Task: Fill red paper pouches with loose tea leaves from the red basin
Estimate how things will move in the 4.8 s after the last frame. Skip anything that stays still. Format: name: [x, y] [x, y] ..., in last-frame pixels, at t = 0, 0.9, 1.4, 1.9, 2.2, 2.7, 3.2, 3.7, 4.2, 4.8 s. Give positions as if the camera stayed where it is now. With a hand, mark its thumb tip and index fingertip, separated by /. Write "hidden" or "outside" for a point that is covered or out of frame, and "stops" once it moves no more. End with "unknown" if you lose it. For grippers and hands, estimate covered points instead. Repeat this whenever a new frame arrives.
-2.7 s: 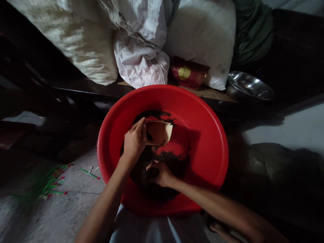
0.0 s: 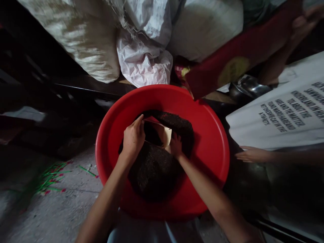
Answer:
red paper pouch with yellow label: [157, 134] [156, 131] [153, 131] [154, 133] [161, 133] [156, 127] [153, 130] [151, 132] [146, 129] [158, 126]
left hand: [142, 122]/[143, 115] [143, 125]/[144, 118] [136, 119]/[136, 113] [140, 120]/[139, 114] [148, 122]/[149, 115] [141, 114]/[141, 110] [139, 116]/[139, 111] [138, 117]/[138, 113] [139, 134]/[138, 121] [140, 122]/[141, 114]
right hand: [162, 145]/[166, 135] [167, 120]/[164, 114] [162, 128]/[164, 119] [153, 149]/[155, 144] [177, 131]/[176, 128] [177, 121]/[177, 113] [157, 148]/[158, 139] [157, 182]/[152, 164] [155, 125]/[152, 116] [164, 170]/[164, 159]

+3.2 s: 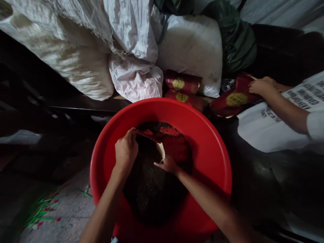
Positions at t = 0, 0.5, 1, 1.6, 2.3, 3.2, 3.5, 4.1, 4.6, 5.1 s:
red paper pouch with yellow label: [150, 145] [148, 148] [143, 145] [154, 140] [150, 138] [146, 139] [146, 139] [146, 143] [149, 138] [148, 135]
left hand: [134, 133]/[134, 127] [132, 135]/[133, 129] [135, 152]/[134, 138] [136, 139]/[136, 130] [131, 132]/[132, 125] [128, 131]/[130, 126] [127, 131]/[130, 126] [130, 133]/[131, 127] [134, 132]/[135, 126] [127, 126]/[131, 136]
right hand: [157, 162]/[157, 151] [159, 203]/[151, 182] [151, 140]/[147, 131] [167, 185]/[166, 172] [165, 159]/[158, 152] [155, 163]/[156, 153] [166, 123]/[161, 117] [175, 148]/[173, 144] [158, 135]/[157, 128] [167, 117]/[177, 134]

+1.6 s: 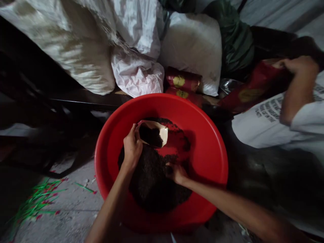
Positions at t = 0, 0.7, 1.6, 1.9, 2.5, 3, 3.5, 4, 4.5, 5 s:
red paper pouch with yellow label: [152, 134] [149, 131] [145, 132] [144, 131] [144, 135] [148, 131] [147, 127] [140, 129] [147, 129] [149, 129]
left hand: [135, 132]/[135, 124] [131, 124]/[131, 118] [128, 124]/[129, 119] [127, 123]/[129, 120] [130, 125]/[130, 121] [133, 125]/[134, 120] [128, 118]/[131, 127] [123, 119]/[126, 121] [131, 119]/[135, 121] [134, 120]/[141, 123]
right hand: [164, 178]/[163, 166] [164, 149]/[157, 143] [154, 153]/[155, 144] [165, 116]/[159, 111] [172, 141]/[170, 138] [157, 127]/[155, 121] [166, 109]/[174, 126] [154, 153]/[160, 142] [161, 167]/[159, 158] [154, 120]/[149, 103]

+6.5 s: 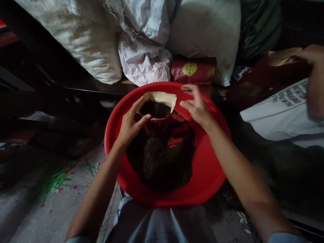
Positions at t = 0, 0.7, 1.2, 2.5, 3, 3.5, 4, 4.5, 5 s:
red paper pouch with yellow label: [157, 113] [195, 144] [217, 131] [164, 83] [166, 119] [172, 122] [169, 114] [171, 119] [165, 118]
left hand: [151, 117]/[145, 100] [172, 132]/[183, 128] [200, 133]/[223, 130] [139, 103]/[137, 95] [150, 114]/[139, 104] [158, 131]/[162, 124] [167, 122]/[170, 114] [165, 125]/[168, 116] [158, 131]/[155, 120]
right hand: [178, 100]/[177, 94] [217, 144]/[216, 142] [178, 91]/[184, 94] [200, 103]/[198, 105] unknown

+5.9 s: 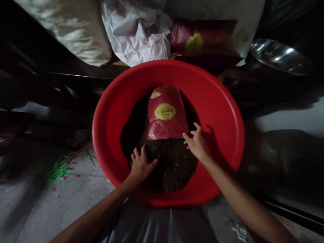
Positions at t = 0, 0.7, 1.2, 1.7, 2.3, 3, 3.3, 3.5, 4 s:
red paper pouch with yellow label: [166, 113] [160, 111] [164, 106] [166, 114] [160, 111] [162, 113] [161, 111] [160, 111] [158, 112]
left hand: [155, 157]/[144, 144] [150, 150]/[141, 139] [155, 124]/[159, 119] [161, 129]/[163, 120] [156, 123]/[156, 117] [157, 128]/[156, 120] [155, 125]/[157, 119] [154, 124]/[156, 118] [151, 123]/[153, 118]
right hand: [183, 135]/[190, 125] [174, 127]/[173, 124] [186, 146]/[189, 137] [171, 164]/[165, 151] [168, 171]/[168, 161] [159, 171]/[151, 166] [161, 161]/[156, 149] [156, 180]/[151, 169] [156, 157]/[155, 145]

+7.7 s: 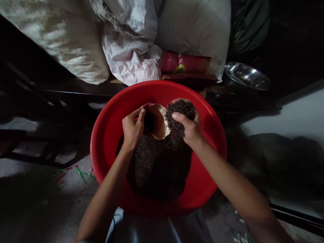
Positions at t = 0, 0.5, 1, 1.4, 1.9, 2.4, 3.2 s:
red paper pouch with yellow label: [155, 122] [146, 121] [149, 124] [152, 125] [151, 122] [132, 122] [132, 119]
left hand: [144, 109]/[147, 112] [131, 108]/[131, 121] [133, 112]/[137, 116] [138, 112]/[141, 113] [136, 109]/[138, 109] [116, 107]/[117, 116] [123, 110]/[126, 112]
right hand: [170, 116]/[171, 106] [182, 114]/[178, 114] [167, 155]/[168, 147] [164, 164]/[163, 155] [152, 112]/[148, 104] [149, 181]/[149, 152] [137, 125]/[129, 111]

